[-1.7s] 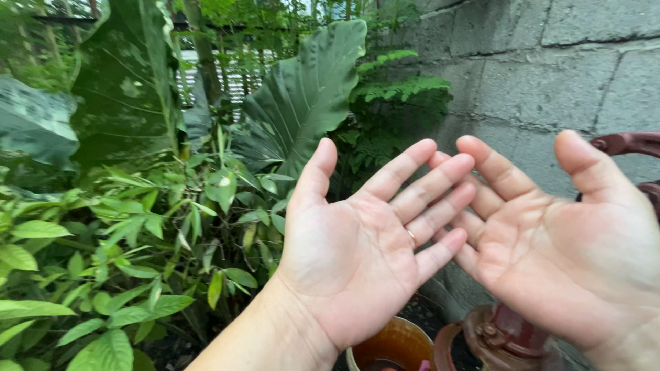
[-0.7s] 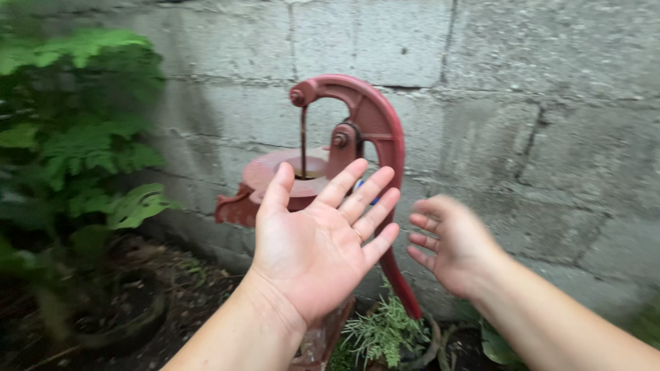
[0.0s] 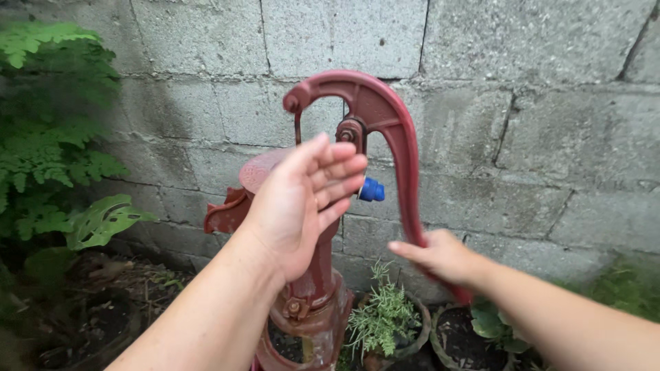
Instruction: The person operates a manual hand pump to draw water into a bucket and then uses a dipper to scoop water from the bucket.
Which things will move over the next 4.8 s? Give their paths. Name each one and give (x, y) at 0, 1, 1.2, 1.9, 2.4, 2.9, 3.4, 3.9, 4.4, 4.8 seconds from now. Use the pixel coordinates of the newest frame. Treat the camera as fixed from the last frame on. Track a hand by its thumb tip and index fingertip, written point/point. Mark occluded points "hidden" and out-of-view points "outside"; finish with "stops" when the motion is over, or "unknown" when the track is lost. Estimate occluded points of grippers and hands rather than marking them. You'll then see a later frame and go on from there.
red curved pump handle: (405, 160) outside (639, 88) (403, 154) (526, 124) outside outside (469, 142) (412, 159) (647, 125)
left hand: (319, 135)/(352, 150) (568, 210)/(523, 179) (524, 227)/(505, 191) (398, 282)/(392, 268) (486, 249)/(471, 228) (619, 142)/(564, 126) (601, 215)/(538, 183) (466, 288)/(451, 250) (398, 282)/(391, 265) (527, 244)/(497, 209)
right hand: (393, 247)/(416, 263) (541, 200)/(519, 198) (503, 223)/(485, 216) (377, 271)/(375, 267) (464, 252)/(468, 256) (567, 139)/(568, 146) (547, 175)/(524, 188) (451, 269)/(447, 272) (380, 286)/(382, 279) (511, 236)/(520, 231)

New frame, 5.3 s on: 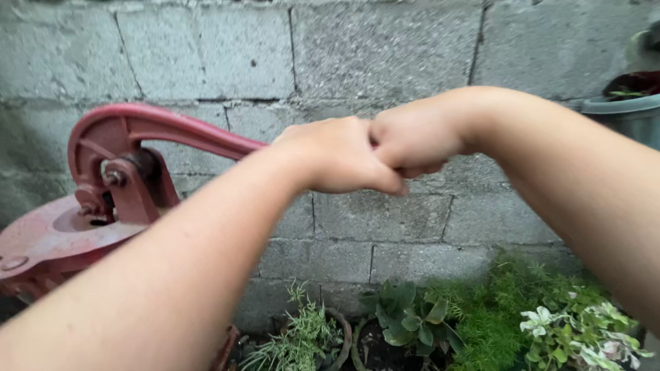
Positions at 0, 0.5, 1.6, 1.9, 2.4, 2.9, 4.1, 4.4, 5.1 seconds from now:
red curved pump handle: (211, 139) (222, 159) (213, 188) (220, 164) (212, 136) (225, 147) (207, 190) (229, 151) (235, 137)
left hand: (396, 195)/(375, 161) (373, 236)/(359, 212) (285, 314)/(279, 298) (366, 261)/(349, 224) (401, 184)/(378, 156) (381, 209)/(364, 204) (305, 312)/(288, 285) (387, 228)/(356, 209) (412, 188)/(375, 161)
right hand: (386, 176)/(401, 177) (376, 235)/(390, 244) (281, 315)/(285, 314) (363, 251)/(371, 244) (384, 167)/(393, 168) (390, 205)/(407, 213) (289, 308)/(299, 309) (371, 215)/(384, 208) (375, 167)/(390, 174)

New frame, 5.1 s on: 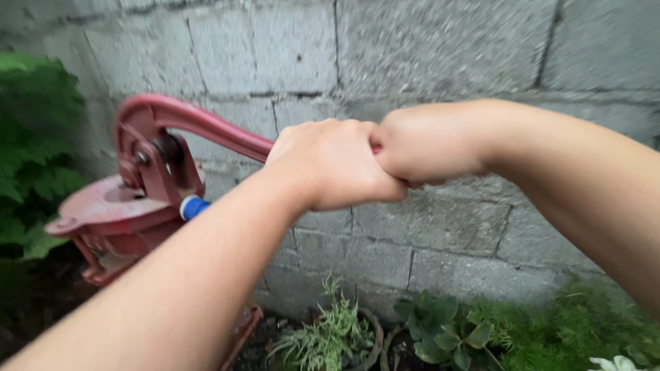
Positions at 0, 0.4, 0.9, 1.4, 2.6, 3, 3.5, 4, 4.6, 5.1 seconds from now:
red curved pump handle: (227, 134) (235, 172) (228, 187) (226, 159) (220, 170) (207, 187) (218, 167) (203, 107) (221, 155) (205, 185)
left hand: (406, 197)/(378, 165) (344, 269)/(339, 255) (255, 311)/(251, 300) (350, 286)/(333, 249) (335, 295)/(320, 266) (257, 310)/(252, 300) (329, 304)/(310, 268) (402, 167)/(386, 146) (360, 249)/(346, 225) (257, 309)/(255, 303)
right hand: (376, 171)/(395, 180) (347, 271)/(347, 272) (258, 311)/(252, 301) (351, 274)/(360, 276) (333, 276)/(333, 278) (257, 314)/(250, 310) (324, 290)/(330, 294) (378, 148)/(389, 153) (350, 242)/(364, 249) (263, 312)/(260, 306)

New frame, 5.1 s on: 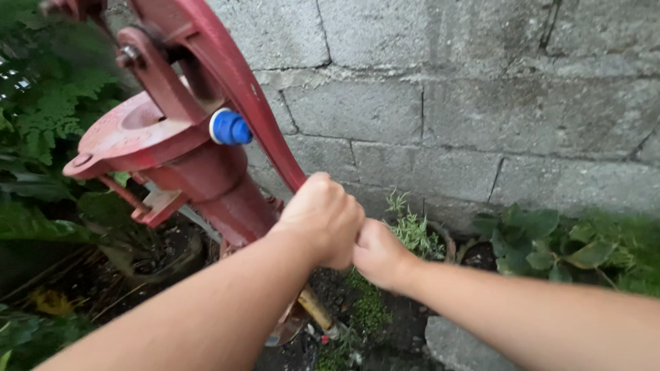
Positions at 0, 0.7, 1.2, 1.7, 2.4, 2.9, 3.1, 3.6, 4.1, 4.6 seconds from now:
red curved pump handle: (251, 103) (249, 16) outside (263, 74) (263, 96) outside outside (250, 32) (257, 93) (285, 113)
left hand: (334, 245)/(330, 237) (540, 173)/(482, 113) outside (435, 210)/(428, 190) (336, 246)/(331, 226) (635, 90)/(535, 57) outside (512, 182)/(452, 145) (353, 239)/(346, 227) (354, 237)/(370, 215)
right hand: (339, 243)/(335, 236) (491, 126)/(508, 133) outside (435, 209)/(431, 203) (337, 244)/(332, 238) (540, 54)/(589, 64) outside (491, 152)/(505, 160) (354, 234)/(353, 228) (334, 228)/(334, 218)

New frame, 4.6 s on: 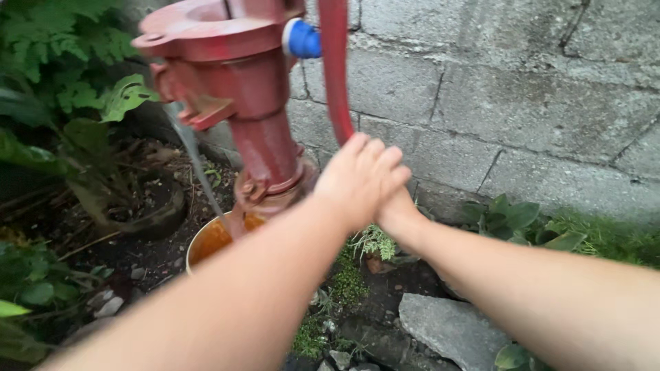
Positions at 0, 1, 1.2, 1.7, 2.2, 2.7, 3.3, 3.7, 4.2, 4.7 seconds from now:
red curved pump handle: (334, 62) (346, 5) outside outside outside (307, 27) outside outside outside (308, 24)
left hand: (382, 189)/(400, 170) (345, 201)/(351, 153) (411, 160)/(429, 108) outside (480, 97)/(462, 92) (359, 160)/(356, 153) (444, 135)/(436, 108) (550, 27)/outside (447, 146)/(438, 119) (356, 154)/(351, 150)
right hand: (355, 183)/(354, 176) (336, 162)/(335, 152) (365, 158)/(350, 145) outside (503, 110)/(514, 122) (334, 180)/(331, 160) (456, 155)/(481, 154) (595, 20)/(633, 3) (449, 165)/(457, 162) (331, 187)/(331, 172)

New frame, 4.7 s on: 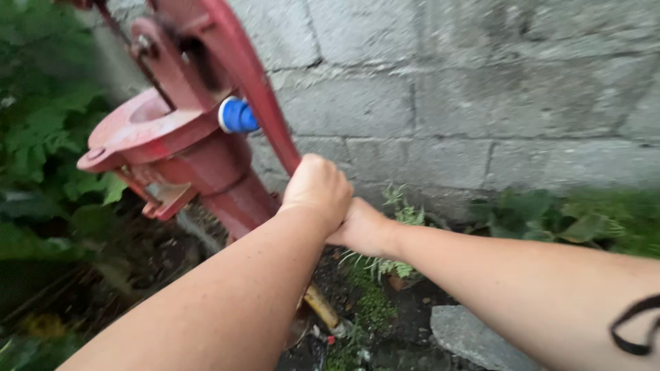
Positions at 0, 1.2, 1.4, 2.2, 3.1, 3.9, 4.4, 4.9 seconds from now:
red curved pump handle: (258, 91) (273, 35) (273, 76) (261, 70) (269, 17) (259, 78) outside outside
left hand: (335, 200)/(330, 196) (440, 120)/(407, 120) (411, 154)/(393, 158) (351, 200)/(345, 190) (459, 117)/(426, 103) (338, 199)/(331, 194) (474, 68)/(436, 52) (509, 46)/(444, 41)
right hand: (318, 238)/(316, 222) (465, 162)/(479, 137) (420, 201)/(432, 188) (346, 235)/(348, 228) (475, 151)/(482, 136) (325, 232)/(320, 216) (511, 81)/(560, 54) (515, 82)/(525, 51)

